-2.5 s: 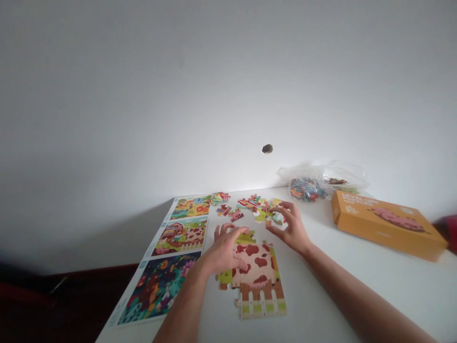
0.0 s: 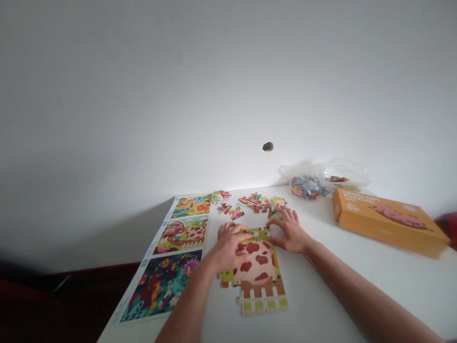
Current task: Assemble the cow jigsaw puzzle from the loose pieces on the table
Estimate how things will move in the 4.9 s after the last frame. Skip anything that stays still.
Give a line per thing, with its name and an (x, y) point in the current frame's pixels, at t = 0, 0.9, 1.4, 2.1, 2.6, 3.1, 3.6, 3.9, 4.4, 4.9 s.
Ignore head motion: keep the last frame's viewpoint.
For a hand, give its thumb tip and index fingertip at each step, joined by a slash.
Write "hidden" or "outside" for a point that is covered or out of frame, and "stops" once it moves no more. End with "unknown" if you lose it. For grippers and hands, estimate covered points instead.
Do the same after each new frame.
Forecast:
partly assembled cow puzzle: (257, 270) (257, 270) (267, 267) (273, 267) stops
green puzzle piece with white spots: (262, 234) (265, 234) (267, 233) (274, 233) stops
cream and lime puzzle piece: (278, 202) (278, 202) (278, 202) (278, 202) (279, 208) (279, 208) (259, 229) (258, 228) (256, 226) (253, 227)
left hand: (247, 256)/(257, 239) (247, 251)/(254, 240) (247, 246)/(254, 239) (250, 251)/(258, 245) (250, 255)/(259, 246) (252, 257)/(260, 246) (250, 237)/(250, 220) (249, 236)/(248, 229) (249, 236)/(246, 231) (252, 239)/(246, 234)
right hand: (269, 240)/(267, 226) (261, 256)/(254, 249) (270, 234)/(264, 231) (278, 218)/(274, 205) (281, 215)/(280, 212) (280, 213)/(282, 204) (263, 239)/(259, 221) (264, 238)/(259, 219) (265, 235)/(261, 216) (265, 233)/(260, 227)

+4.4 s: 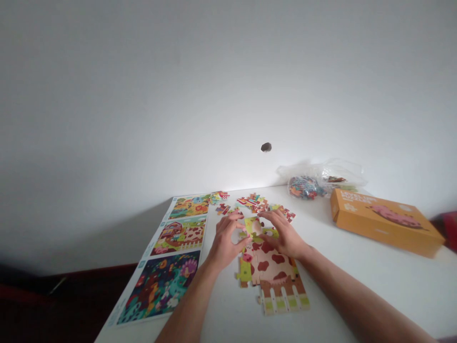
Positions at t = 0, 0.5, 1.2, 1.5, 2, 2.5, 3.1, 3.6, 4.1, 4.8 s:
cream and lime puzzle piece: (254, 226) (251, 227) (255, 229) (257, 229) (274, 209) (273, 207) (269, 203) stops
left hand: (247, 236)/(244, 231) (250, 239)/(244, 234) (250, 238)/(242, 244) (250, 239)/(252, 226) (253, 252)/(256, 238) (251, 253)/(258, 242) (242, 236)/(243, 222) (243, 238)/(244, 227) (249, 250)/(252, 233) (250, 253)/(258, 241)
right hand: (263, 235)/(259, 216) (263, 234)/(258, 228) (268, 228)/(260, 225) (267, 231)/(259, 226) (285, 218)/(277, 206) (282, 215)/(283, 206) (279, 218)/(279, 207) (282, 219)/(278, 205) (282, 219)/(282, 205) (282, 217)/(283, 205)

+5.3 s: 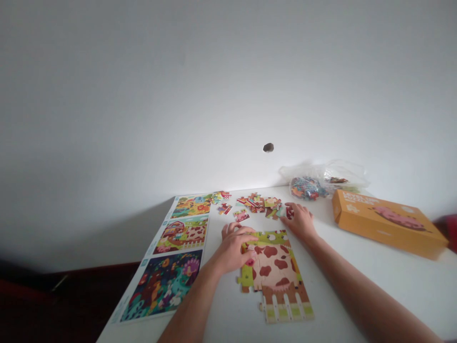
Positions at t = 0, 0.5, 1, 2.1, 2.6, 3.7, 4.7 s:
pale blue and red puzzle piece: (286, 212) (283, 213) (258, 225) (258, 227) (257, 226) (291, 207) hidden
left hand: (252, 253)/(260, 242) (253, 252)/(259, 240) (253, 233)/(255, 222) (252, 236)/(253, 218) (249, 234)/(251, 217) (255, 249)/(260, 238) (243, 234)/(243, 225)
right hand: (284, 216)/(285, 205) (283, 218)/(286, 205) (261, 237)/(261, 219) (266, 236)/(263, 220) (280, 225)/(270, 212) (289, 210)/(288, 202) (279, 216)/(277, 211)

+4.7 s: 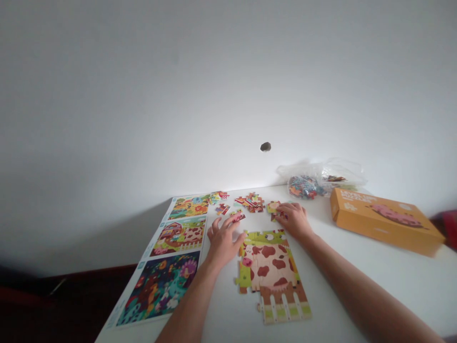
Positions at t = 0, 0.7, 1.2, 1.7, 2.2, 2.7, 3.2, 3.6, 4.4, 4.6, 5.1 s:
cream and lime puzzle piece: (273, 208) (266, 208) (262, 210) (262, 206) stops

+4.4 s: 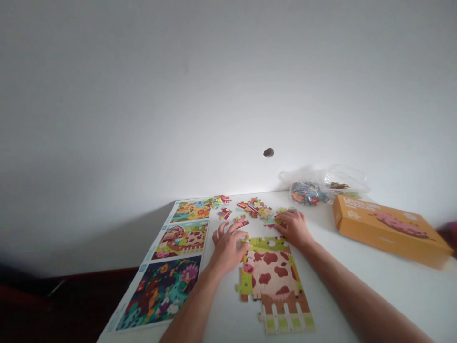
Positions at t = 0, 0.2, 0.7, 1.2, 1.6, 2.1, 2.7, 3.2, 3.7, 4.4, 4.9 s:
pale blue, green and red puzzle piece: (271, 221) (271, 221) (271, 222) (273, 220) (272, 219) (273, 218) (274, 217) (277, 218) (264, 226) (258, 229) (256, 231)
left hand: (245, 244)/(249, 237) (244, 244)/(249, 237) (244, 243)/(249, 237) (244, 244)/(249, 237) (243, 244)/(249, 238) (244, 244)/(249, 238) (243, 244)/(249, 238) (244, 243)/(249, 237) (250, 242)/(248, 217) (249, 236)/(252, 224) (246, 234)/(248, 228)
right hand: (276, 225)/(275, 220) (276, 225)/(275, 221) (276, 225)/(275, 218) (278, 224)/(277, 217) (278, 223)/(278, 216) (278, 222)/(279, 216) (282, 217)/(280, 217) (283, 215)/(281, 216) (274, 221)/(275, 222) (266, 236)/(261, 224) (266, 231)/(265, 242)

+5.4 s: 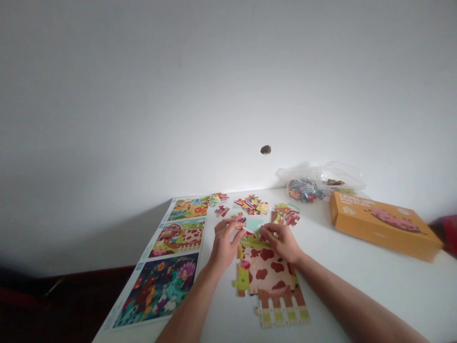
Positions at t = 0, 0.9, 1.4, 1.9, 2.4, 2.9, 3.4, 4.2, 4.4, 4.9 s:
partly assembled cow puzzle: (269, 278) (269, 278) (269, 278) (269, 278) (269, 278) (269, 278) (262, 281) (259, 282) stops
pale blue, green and red puzzle piece: (253, 228) (253, 227) (254, 227) (253, 228) (259, 221) (270, 211) (269, 211) (256, 225) (255, 227) (265, 216)
left hand: (243, 229)/(245, 228) (242, 230)/(244, 227) (242, 229)/(244, 227) (242, 229)/(243, 227) (245, 231)/(247, 223) (257, 271)/(265, 248) (252, 274)/(260, 254) (249, 239)/(248, 216) (248, 236)/(249, 219) (254, 246)/(250, 218)
right hand: (262, 228)/(263, 241) (262, 230)/(263, 241) (262, 230)/(261, 240) (262, 236)/(259, 230) (268, 222)/(267, 230) (274, 214)/(275, 224) (275, 214)/(276, 224) (265, 227)/(266, 237) (264, 232)/(261, 226) (270, 226)/(268, 209)

